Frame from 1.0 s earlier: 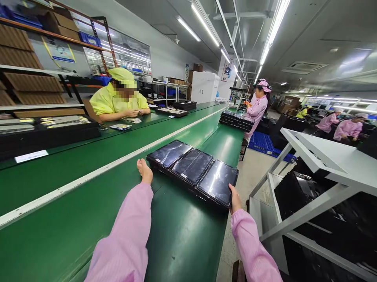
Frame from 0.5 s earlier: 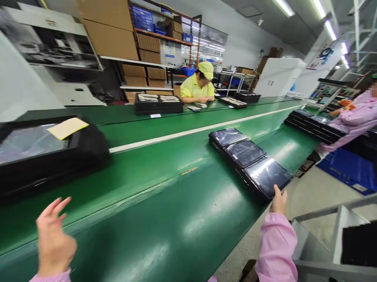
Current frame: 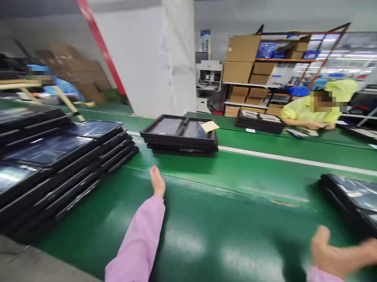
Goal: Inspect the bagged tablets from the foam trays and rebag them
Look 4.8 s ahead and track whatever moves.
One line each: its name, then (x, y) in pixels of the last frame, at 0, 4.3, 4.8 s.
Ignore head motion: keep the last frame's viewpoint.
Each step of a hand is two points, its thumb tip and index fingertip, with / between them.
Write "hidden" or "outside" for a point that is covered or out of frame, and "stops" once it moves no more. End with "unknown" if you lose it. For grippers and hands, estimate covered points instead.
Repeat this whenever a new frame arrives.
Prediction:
flat black foam tray: (53, 157) (226, 235) (223, 227)
black tablet: (94, 128) (171, 216) (177, 206)
black tablet: (50, 149) (223, 231) (220, 219)
black tablet: (11, 177) (283, 236) (272, 229)
clear plastic film with label: hidden (177, 216) (178, 206)
clear plastic film with label: hidden (227, 231) (221, 219)
clear plastic film with label: hidden (288, 237) (275, 229)
left hand: (154, 166)/(155, 164) (100, 257)/(119, 244) (133, 226)/(152, 218)

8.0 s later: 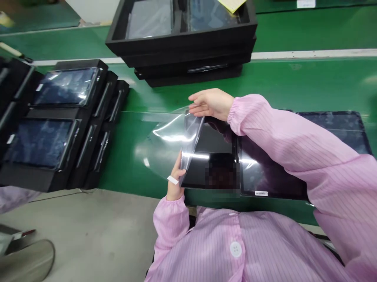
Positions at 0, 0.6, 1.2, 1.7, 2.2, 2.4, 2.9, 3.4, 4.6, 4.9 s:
clear plastic film with label: (176, 147) (181, 145) (205, 153) (207, 149) stops
clear plastic film with label: (270, 161) (270, 161) (270, 161) (266, 153) (316, 189) (319, 188) (269, 147) (250, 152) (267, 154) (267, 154)
clear plastic film with label: (339, 141) (339, 141) (339, 141) (339, 141) (339, 141) (339, 141) (339, 141) (339, 141) outside (372, 160)
left hand: (185, 169)/(185, 149) (183, 169)/(177, 146) (194, 174)/(204, 159) (243, 184)/(237, 156) (244, 186)/(224, 151) (244, 185)/(225, 151) (241, 170)/(220, 140) (238, 170)/(237, 146) (304, 180)/(302, 148) (303, 175)/(296, 143)
right hand: (195, 103)/(189, 100) (197, 105)/(191, 100) (249, 93)/(241, 92) (283, 115)/(274, 118) outside outside (265, 105)/(257, 93) (270, 98)/(263, 90) outside outside

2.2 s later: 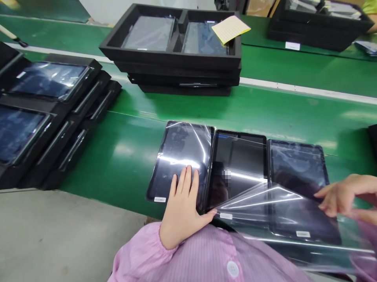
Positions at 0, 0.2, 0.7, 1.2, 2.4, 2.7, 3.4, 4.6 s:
black tablet: (302, 190) (302, 190) (302, 190) (302, 190) (302, 190) (302, 190) (302, 190) (338, 206)
clear plastic film with label: (280, 219) (283, 218) (235, 173) (224, 174) (238, 177) stops
clear plastic film with label: (302, 190) (302, 190) (302, 190) (302, 190) outside (320, 199) (297, 189) (336, 205)
left hand: (214, 208)/(197, 169) (213, 206)/(198, 169) (211, 190)/(193, 158) (209, 190)/(211, 165) (271, 208)/(270, 176) (270, 202)/(265, 170) (272, 207)/(283, 198) (163, 175)/(166, 169)
right hand: (337, 213)/(346, 220) (338, 217)/(353, 229) (233, 133)/(226, 121) (248, 124)/(242, 115) outside (344, 155)/(338, 147) (367, 200)/(351, 190) outside

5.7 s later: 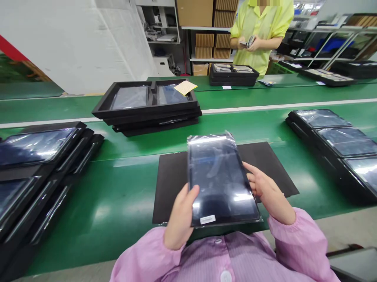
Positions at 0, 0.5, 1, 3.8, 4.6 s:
black tablet: (220, 180) (221, 174) (222, 171) (237, 140) (254, 137)
black tablet: (222, 183) (222, 176) (223, 173) (245, 141) (262, 137)
black tablet: (223, 182) (223, 176) (224, 173) (251, 140) (268, 137)
clear plastic film with label: (220, 180) (221, 174) (222, 171) (233, 140) (249, 138)
left hand: (200, 183)/(202, 181) (209, 187)/(207, 183) (213, 178)/(210, 175) (228, 98)/(226, 117) (239, 99)/(227, 119)
right hand: (249, 171)/(238, 164) (238, 170)/(239, 161) (237, 169)/(233, 163) (272, 140)/(270, 123) (287, 141)/(286, 119)

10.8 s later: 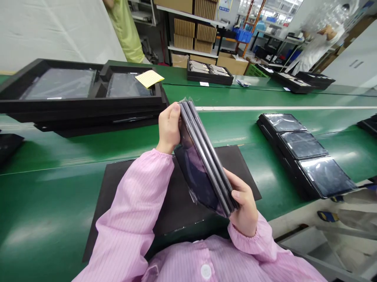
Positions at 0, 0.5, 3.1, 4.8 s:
black tablet: (201, 161) (200, 166) (210, 158) (189, 165)
black tablet: (208, 158) (206, 164) (217, 156) (195, 162)
black tablet: (213, 156) (211, 162) (223, 155) (201, 159)
clear plastic film with label: (197, 164) (196, 170) (204, 158) (185, 167)
left hand: (176, 103)/(177, 120) (174, 103)/(187, 119) (185, 92)/(208, 117) (160, 99)/(181, 102)
right hand: (229, 191)/(219, 166) (225, 201)/(219, 173) (196, 182)/(217, 152) (203, 208)/(206, 168)

